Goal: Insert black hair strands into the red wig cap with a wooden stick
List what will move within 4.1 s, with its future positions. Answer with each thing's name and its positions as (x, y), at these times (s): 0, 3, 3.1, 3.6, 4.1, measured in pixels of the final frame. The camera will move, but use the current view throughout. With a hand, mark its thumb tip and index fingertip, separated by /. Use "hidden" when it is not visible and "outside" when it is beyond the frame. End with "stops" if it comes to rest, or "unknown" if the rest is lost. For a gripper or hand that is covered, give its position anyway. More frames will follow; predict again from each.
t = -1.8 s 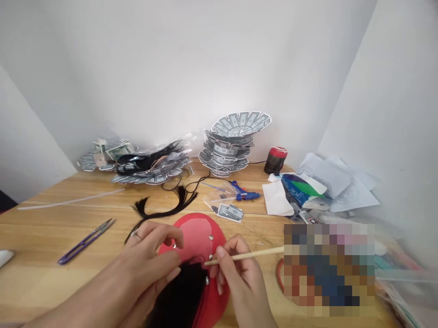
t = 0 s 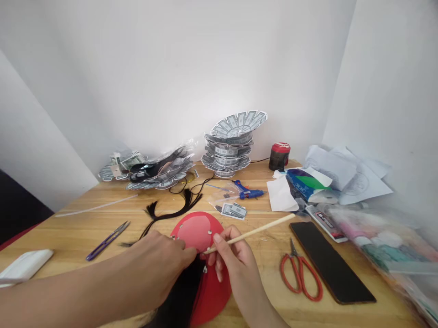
small bundle of black hair strands: (129, 244) (151, 261) (151, 262) (151, 265) (151, 268)
left hand: (167, 266)/(181, 276) (173, 231)/(179, 253) (173, 230)/(178, 253) (175, 234)/(182, 254) (176, 236)/(184, 257)
right hand: (215, 229)/(216, 248) (212, 238)/(217, 255) (213, 237)/(217, 254) (212, 235)/(221, 255) (214, 234)/(225, 257)

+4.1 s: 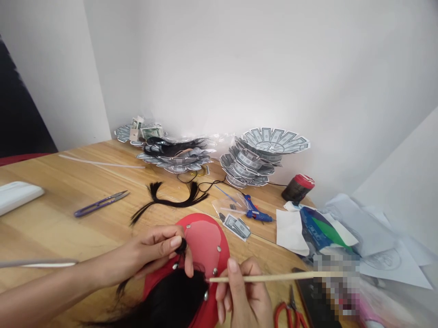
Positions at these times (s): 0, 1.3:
wooden stick: (274, 277) (244, 285)
small bundle of black hair strands: (147, 264) (141, 271)
left hand: (185, 238)/(185, 265) (172, 210)/(171, 225)
right hand: (235, 258)/(231, 285) (226, 274)/(224, 290)

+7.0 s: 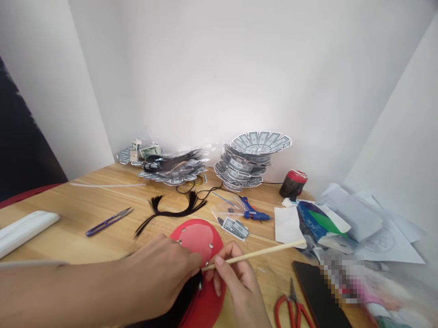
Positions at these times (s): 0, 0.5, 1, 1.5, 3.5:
wooden stick: (253, 254) (249, 252) (247, 253) (257, 265) (251, 261)
small bundle of black hair strands: hidden (134, 253) (150, 258) (166, 262) (154, 271)
left hand: (178, 267)/(191, 284) (173, 276)/(186, 283) unknown

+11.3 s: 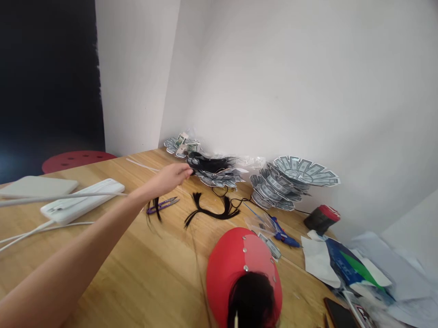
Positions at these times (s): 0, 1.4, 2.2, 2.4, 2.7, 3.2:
wooden stick: hidden (271, 298) (258, 279) (297, 278) (309, 283) (312, 269)
small bundle of black hair strands: (159, 199) (199, 233) (218, 253) (218, 254) (223, 246) hidden
left hand: (199, 172)/(189, 181) (235, 192)/(221, 206) (257, 229)/(237, 243) (259, 234)/(239, 250) (260, 219)/(235, 235) unknown

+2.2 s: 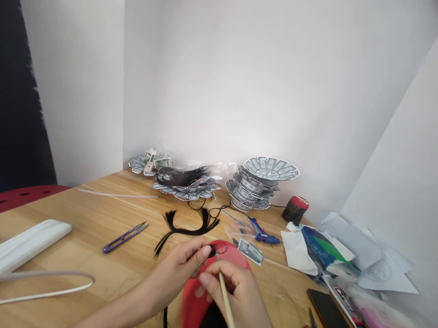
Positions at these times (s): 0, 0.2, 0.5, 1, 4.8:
wooden stick: (227, 302) (260, 290) (275, 289) (276, 273) (329, 307)
small bundle of black hair strands: (174, 287) (175, 288) (178, 278) hidden hidden
left hand: (216, 245)/(202, 265) (219, 250)/(204, 273) (215, 235)/(197, 257) unknown
right hand: (201, 269)/(198, 288) (225, 253)/(220, 267) (236, 245)/(232, 262) (258, 244)/(256, 241) (329, 281)/(338, 287)

